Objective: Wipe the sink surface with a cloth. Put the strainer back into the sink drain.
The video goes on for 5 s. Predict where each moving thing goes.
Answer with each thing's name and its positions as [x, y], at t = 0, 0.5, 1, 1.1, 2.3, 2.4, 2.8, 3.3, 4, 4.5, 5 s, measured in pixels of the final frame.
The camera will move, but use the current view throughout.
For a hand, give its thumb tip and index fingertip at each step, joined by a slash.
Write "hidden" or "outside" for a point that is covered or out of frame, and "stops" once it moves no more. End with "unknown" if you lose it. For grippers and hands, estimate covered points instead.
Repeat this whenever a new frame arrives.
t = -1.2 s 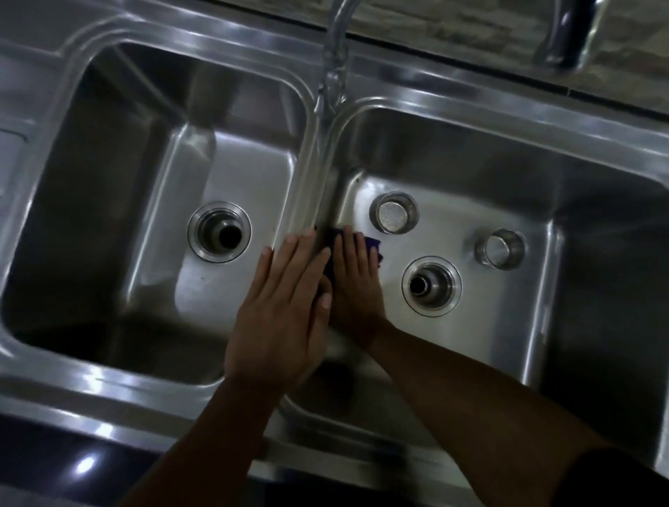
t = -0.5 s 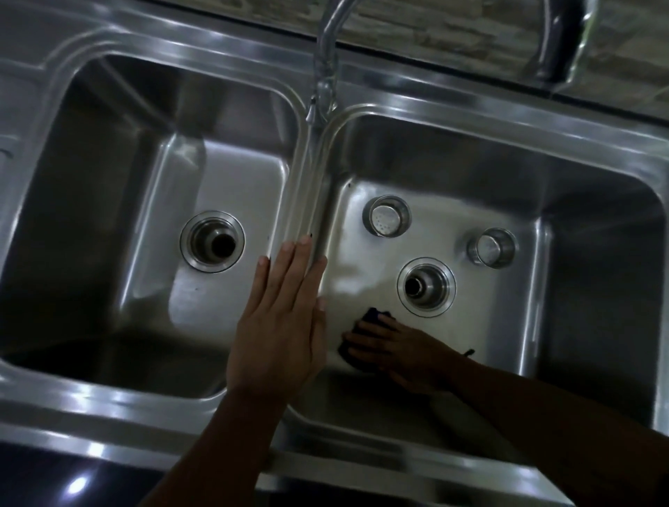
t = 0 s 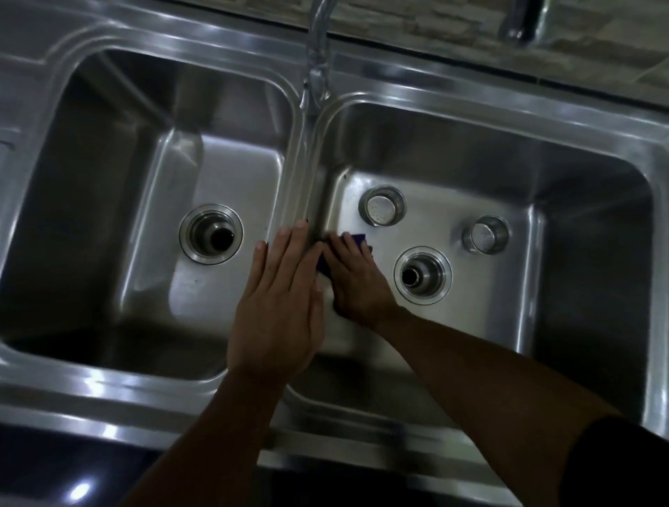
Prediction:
blue cloth: [345, 253] [368, 307] [421, 356] [435, 366] outside outside outside outside outside stops
left hand: [315, 280]/[313, 241] [316, 285]/[311, 242] [398, 413]/[405, 335] [427, 426]/[425, 353] outside outside outside outside [456, 327]/[447, 264] [341, 259]/[337, 220] [333, 242]/[331, 201]
right hand: [336, 286]/[328, 245] [387, 341]/[356, 302] [454, 394]/[428, 375] [483, 419]/[454, 397] outside outside outside outside [599, 364]/[626, 301] [479, 296]/[502, 235] [470, 247]/[505, 207]

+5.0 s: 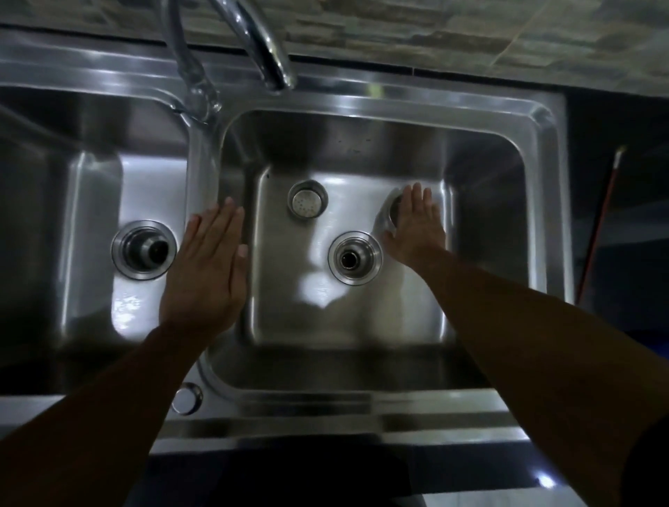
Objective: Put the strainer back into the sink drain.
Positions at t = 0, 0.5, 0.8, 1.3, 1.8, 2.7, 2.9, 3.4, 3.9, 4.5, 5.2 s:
metal sink strainer basket: [400, 210] [369, 239] [352, 252] [351, 256] [342, 253] stops
metal sink strainer basket: [307, 200] [307, 200] [307, 200] [307, 200] [307, 200] [329, 248] [315, 243] [94, 239] [111, 251] [129, 252] [74, 279]
left hand: [239, 246]/[235, 208] [238, 246]/[235, 212] [236, 245]/[235, 212] [236, 244]/[235, 210] [235, 244]/[235, 211] [235, 251]/[233, 209] [200, 267]/[192, 219] outside outside outside outside
right hand: [386, 227]/[412, 186] [359, 259]/[375, 217] [342, 270]/[358, 231] [342, 269]/[360, 242] [320, 241]/[337, 216] [301, 274]/[333, 222] [294, 270]/[314, 218] [86, 273]/[74, 200] [107, 277]/[100, 224] [130, 274]/[118, 226] [82, 281]/[70, 232]

